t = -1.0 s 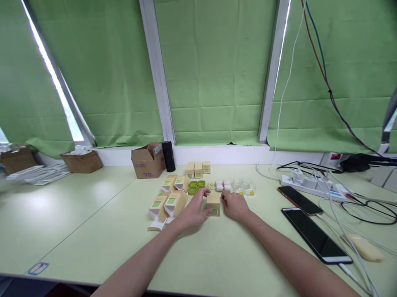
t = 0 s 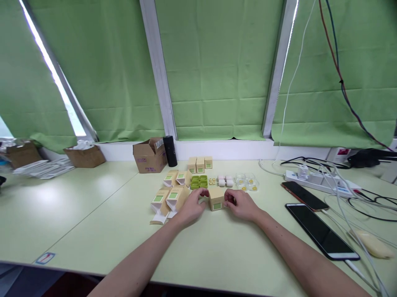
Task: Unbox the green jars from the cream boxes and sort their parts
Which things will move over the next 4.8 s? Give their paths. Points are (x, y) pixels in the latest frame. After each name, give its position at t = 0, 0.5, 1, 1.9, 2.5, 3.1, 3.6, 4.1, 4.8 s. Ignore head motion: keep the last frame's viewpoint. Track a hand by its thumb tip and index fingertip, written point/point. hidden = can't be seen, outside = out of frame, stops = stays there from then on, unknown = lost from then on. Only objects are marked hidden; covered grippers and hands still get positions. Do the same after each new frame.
cream cardboard box with green label: (216, 199) (216, 198) (216, 198) (216, 198) (217, 194) (217, 190) (217, 193) stops
left hand: (204, 203)/(210, 194) (203, 202)/(208, 191) (205, 208)/(211, 190) (212, 206)/(208, 195) (220, 203)/(212, 192) (213, 197)/(215, 190) (213, 200)/(216, 194) (212, 201)/(215, 189) (215, 203)/(213, 188)
right hand: (227, 203)/(228, 203) (227, 200)/(229, 202) (224, 206)/(229, 210) (229, 195)/(233, 203) (231, 189)/(231, 188) (224, 197)/(222, 188) (224, 200)/(220, 191) (226, 195)/(223, 187) (224, 200)/(217, 198)

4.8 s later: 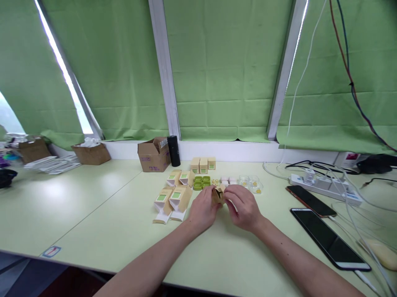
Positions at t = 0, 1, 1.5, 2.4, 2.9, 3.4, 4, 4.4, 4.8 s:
green-lidded white inner jar: hidden hidden hidden (222, 195) (222, 196) (225, 197) (231, 190) (226, 212) (232, 198)
clear outer jar cup with yellow label: hidden hidden hidden hidden hidden hidden hidden (226, 217) (227, 208)
left hand: (218, 204)/(217, 189) (220, 205)/(219, 190) (220, 205)/(215, 185) (220, 205)/(215, 186) (221, 207)/(217, 186) (219, 205)/(223, 186) (217, 202)/(219, 184) (216, 201)/(223, 186) (208, 198)/(215, 182)
right hand: (228, 201)/(221, 199) (238, 189)/(231, 183) (238, 189)/(232, 183) (231, 195)/(231, 198) (229, 195)/(227, 195) (227, 193)/(228, 196) (234, 183)/(236, 187) (223, 200)/(229, 201) (229, 189)/(233, 193)

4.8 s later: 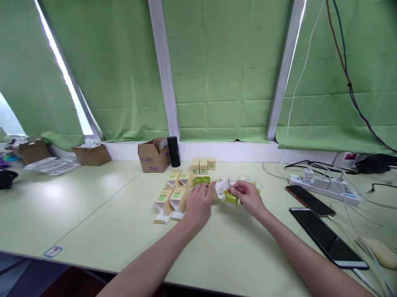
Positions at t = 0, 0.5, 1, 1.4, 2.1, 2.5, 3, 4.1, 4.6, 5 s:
cream cardboard box with green label: (216, 192) (213, 188) (210, 184) (207, 184) (213, 184) (212, 184) (216, 187) (221, 184) stops
green-lidded white inner jar: (231, 198) (231, 209) (230, 196) (229, 197) (228, 197) (227, 200) stops
clear outer jar cup with yellow label: (227, 208) (227, 200) (228, 202) (228, 204) (228, 203) (227, 205) stops
left hand: (208, 198)/(215, 182) (209, 196)/(210, 178) (210, 189)/(200, 174) (206, 184)/(201, 176) (205, 186)/(208, 180) (206, 186)/(209, 182) (209, 188)/(212, 183) (219, 196)/(216, 181) stops
right hand: (229, 189)/(233, 193) (235, 202)/(232, 204) (230, 187)/(228, 190) (230, 189)/(227, 192) (230, 191)/(226, 193) (227, 197)/(224, 195) (224, 191)/(222, 187) (227, 185)/(225, 186) (224, 190)/(225, 185) (223, 190)/(225, 185)

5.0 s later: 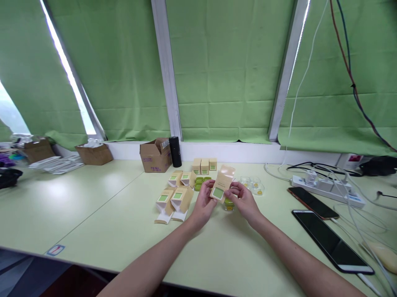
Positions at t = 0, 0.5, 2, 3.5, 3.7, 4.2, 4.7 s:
left hand: (221, 198)/(216, 183) (221, 200)/(216, 184) (222, 196)/(216, 183) (222, 193)/(218, 191) (220, 191)/(215, 192) (203, 190)/(208, 190) (207, 191)/(210, 193)
right hand: (225, 191)/(227, 186) (225, 191)/(226, 186) (228, 187)/(225, 187) (229, 186)/(228, 184) (231, 185)/(230, 183) (233, 189)/(235, 183) (234, 191)/(234, 185)

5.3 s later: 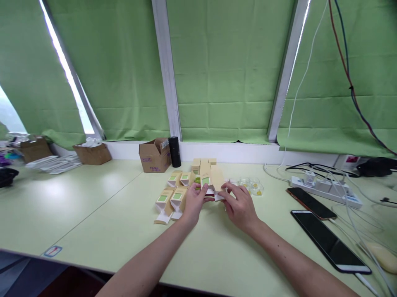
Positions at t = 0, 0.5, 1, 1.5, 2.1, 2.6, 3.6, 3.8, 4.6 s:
cream cardboard box with green label: (212, 179) (215, 176) (241, 164) (244, 168) stops
green-lidded white inner jar: (229, 202) (229, 202) (229, 202) (229, 202) (229, 202) (230, 199) (235, 189) (234, 190) (228, 192)
clear outer jar cup with yellow label: (229, 207) (229, 207) (229, 207) (229, 207) (229, 207) (231, 203) (235, 193) (235, 193) (231, 194)
left hand: (209, 183)/(203, 187) (205, 180)/(206, 183) (213, 185)/(212, 187) (217, 187)/(215, 189) (226, 208)/(226, 192) (221, 204)/(223, 192) (216, 193)/(217, 192) stops
right hand: (227, 197)/(218, 194) (228, 191)/(219, 187) (248, 169)/(243, 167) (253, 175)/(252, 178) (242, 176)/(238, 174) unknown

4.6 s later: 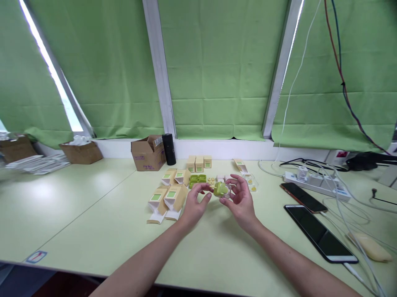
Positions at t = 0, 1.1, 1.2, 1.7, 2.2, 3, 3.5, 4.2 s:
green-lidded white inner jar: (220, 190) (216, 194) (216, 193) (215, 192) (202, 182) (203, 184) (204, 184) (207, 188)
clear outer jar cup with yellow label: (225, 191) (222, 194) (222, 194) (222, 193) (225, 184) (256, 187) (256, 193) hidden
left hand: (211, 193)/(211, 188) (209, 194)/(211, 196) (209, 193)/(210, 195) (207, 190)/(207, 193) (199, 181)/(195, 186) (201, 182)/(196, 187) (201, 182)/(197, 187) (204, 189)/(201, 191)
right hand: (221, 197)/(232, 177) (219, 201)/(224, 182) (219, 201)/(224, 181) (220, 199)/(224, 180) (229, 185)/(230, 181) (266, 190)/(261, 190) (267, 194)/(262, 194) (242, 185)/(237, 182)

